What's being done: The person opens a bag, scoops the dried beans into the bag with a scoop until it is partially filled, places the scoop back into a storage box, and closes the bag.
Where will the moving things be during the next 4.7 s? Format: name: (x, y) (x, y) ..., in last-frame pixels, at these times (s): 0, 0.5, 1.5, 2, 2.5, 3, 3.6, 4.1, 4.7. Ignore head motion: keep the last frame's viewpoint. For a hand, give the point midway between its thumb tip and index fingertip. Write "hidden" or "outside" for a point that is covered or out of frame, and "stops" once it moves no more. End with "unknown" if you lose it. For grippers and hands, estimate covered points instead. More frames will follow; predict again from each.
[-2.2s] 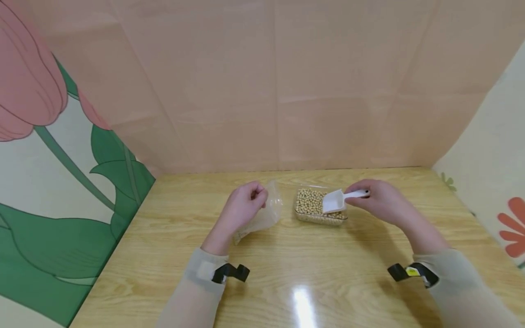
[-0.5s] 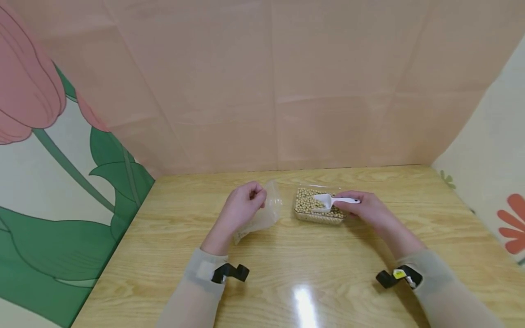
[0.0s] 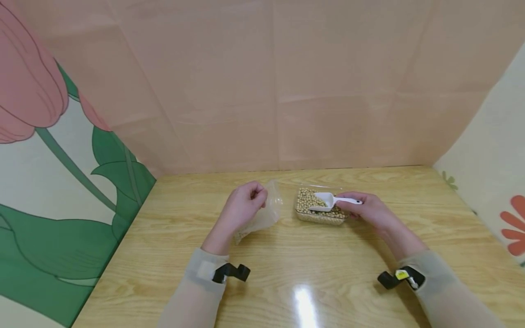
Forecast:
white plastic scoop: (331, 201) (330, 199) (336, 190) (326, 188) (306, 190) (293, 193) stops
right hand: (346, 200) (348, 200) (358, 192) (347, 191) (327, 191) (313, 192) (303, 193) stops

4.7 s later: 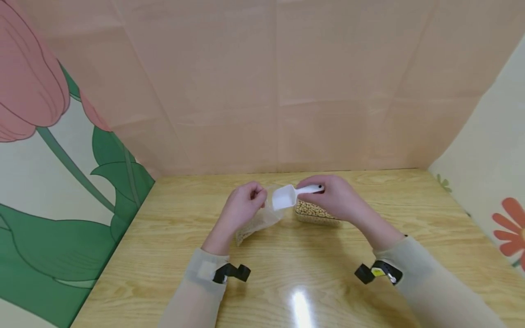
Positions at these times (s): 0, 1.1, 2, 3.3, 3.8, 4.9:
white plastic scoop: (291, 195) (334, 188) (353, 192) (337, 200) (333, 203) (328, 202)
right hand: (307, 193) (354, 189) (369, 191) (351, 198) (347, 202) (344, 203)

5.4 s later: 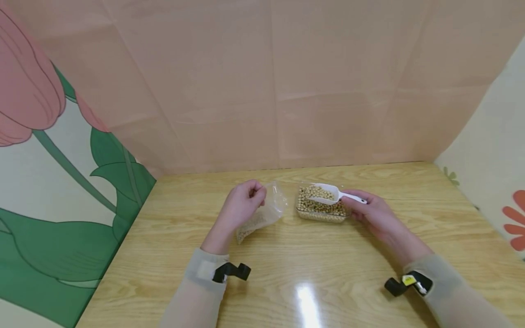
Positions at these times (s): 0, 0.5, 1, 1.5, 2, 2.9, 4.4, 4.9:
white plastic scoop: (333, 194) (339, 187) (329, 185) (311, 188) (298, 192) (288, 195) (304, 192) (331, 189)
right hand: (351, 197) (358, 190) (349, 187) (331, 190) (318, 193) (305, 195) (322, 193) (350, 190)

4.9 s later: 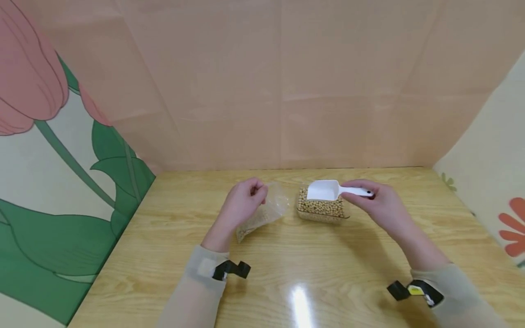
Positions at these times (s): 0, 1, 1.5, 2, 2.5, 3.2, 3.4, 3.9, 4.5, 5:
white plastic scoop: (332, 190) (353, 196) (347, 199) (340, 203) (336, 205) (331, 206) (331, 206) (333, 206) (333, 204) (336, 198)
right hand: (351, 191) (369, 194) (362, 195) (354, 200) (350, 204) (344, 207) (345, 206) (348, 208) (350, 206) (356, 201)

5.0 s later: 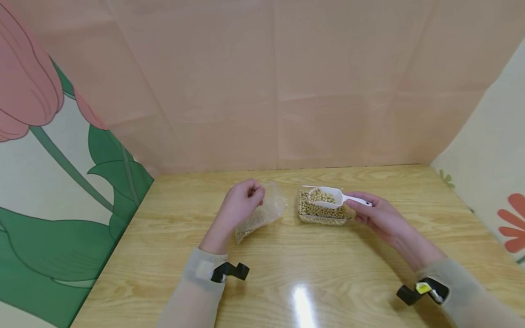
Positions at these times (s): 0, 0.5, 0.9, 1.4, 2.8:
white plastic scoop: (336, 198) (334, 192) (321, 188) (302, 190) (286, 197)
right hand: (356, 200) (355, 195) (344, 191) (322, 192) (302, 195)

